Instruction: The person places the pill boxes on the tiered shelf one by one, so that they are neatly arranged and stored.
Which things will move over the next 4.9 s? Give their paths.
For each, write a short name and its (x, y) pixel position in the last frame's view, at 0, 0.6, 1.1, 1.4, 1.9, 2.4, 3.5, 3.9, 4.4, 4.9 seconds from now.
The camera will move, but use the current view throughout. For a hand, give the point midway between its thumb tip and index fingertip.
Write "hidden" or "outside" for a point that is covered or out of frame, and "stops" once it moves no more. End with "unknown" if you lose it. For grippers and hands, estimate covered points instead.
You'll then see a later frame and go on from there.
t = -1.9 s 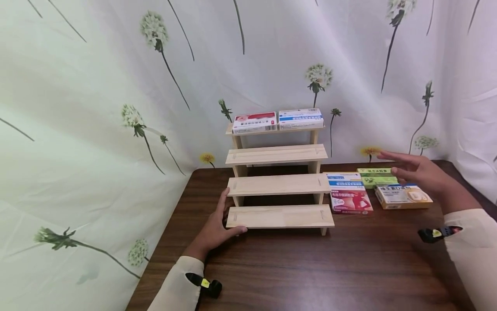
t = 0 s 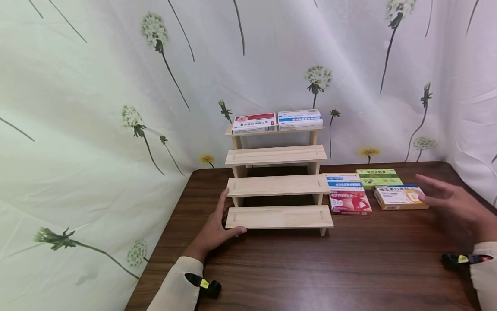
right hand: (406, 184) (407, 188) (406, 192) (405, 193) (405, 196) (404, 195) (403, 196) (404, 194) (404, 193) (403, 188)

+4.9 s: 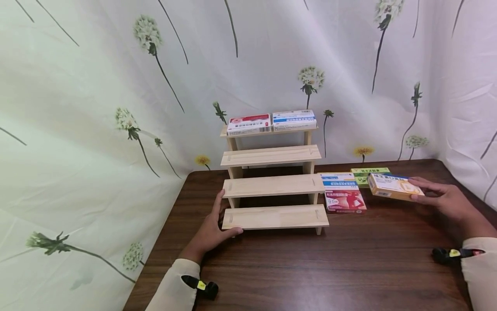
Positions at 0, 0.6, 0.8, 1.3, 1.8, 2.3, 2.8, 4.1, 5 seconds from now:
white and orange pill box: (395, 187) (396, 176) (394, 171) (391, 155) (377, 143) (365, 137) (345, 132) (282, 134) (252, 151)
right hand: (397, 186) (400, 177) (398, 171) (394, 154) (380, 141) (369, 133) (351, 128) (285, 131) (255, 150)

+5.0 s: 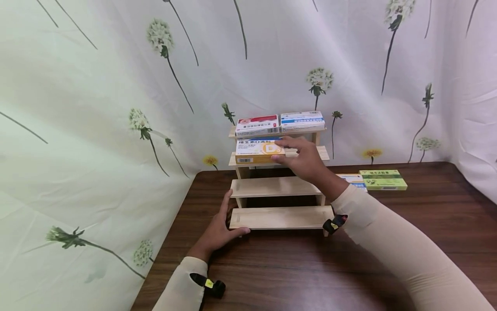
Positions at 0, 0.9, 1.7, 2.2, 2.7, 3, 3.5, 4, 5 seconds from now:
right hand: (263, 150) (255, 152) (253, 152) (254, 151) (253, 152) (254, 150) (264, 152) (281, 153) (324, 159)

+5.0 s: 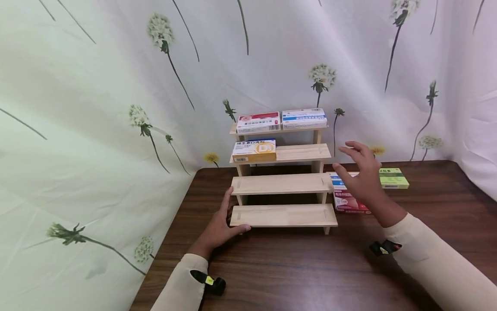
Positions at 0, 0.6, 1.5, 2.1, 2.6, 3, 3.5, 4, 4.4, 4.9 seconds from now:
right hand: (326, 157) (345, 161) (358, 181) (360, 187) (357, 196) (355, 200) stops

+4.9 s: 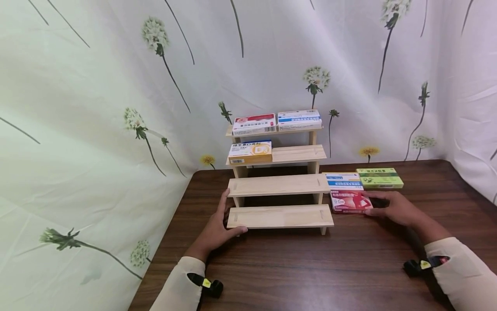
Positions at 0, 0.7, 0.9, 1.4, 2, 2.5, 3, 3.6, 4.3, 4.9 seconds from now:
red pill box: (352, 201) (353, 200) (353, 200) (355, 196) (359, 181) (360, 169) (354, 157) (338, 150) (319, 148) (306, 147)
right hand: (351, 201) (355, 200) (354, 199) (357, 194) (364, 183) (365, 171) (358, 159) (342, 150) (323, 148) (310, 147)

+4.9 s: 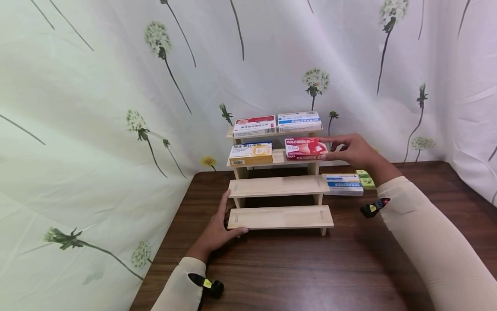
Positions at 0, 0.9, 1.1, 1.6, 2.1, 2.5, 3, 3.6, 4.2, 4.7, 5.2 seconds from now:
right hand: (310, 148) (305, 150) (305, 150) (303, 150) (303, 150) (303, 151) (308, 150) (319, 152) (331, 157) (337, 161) (340, 166)

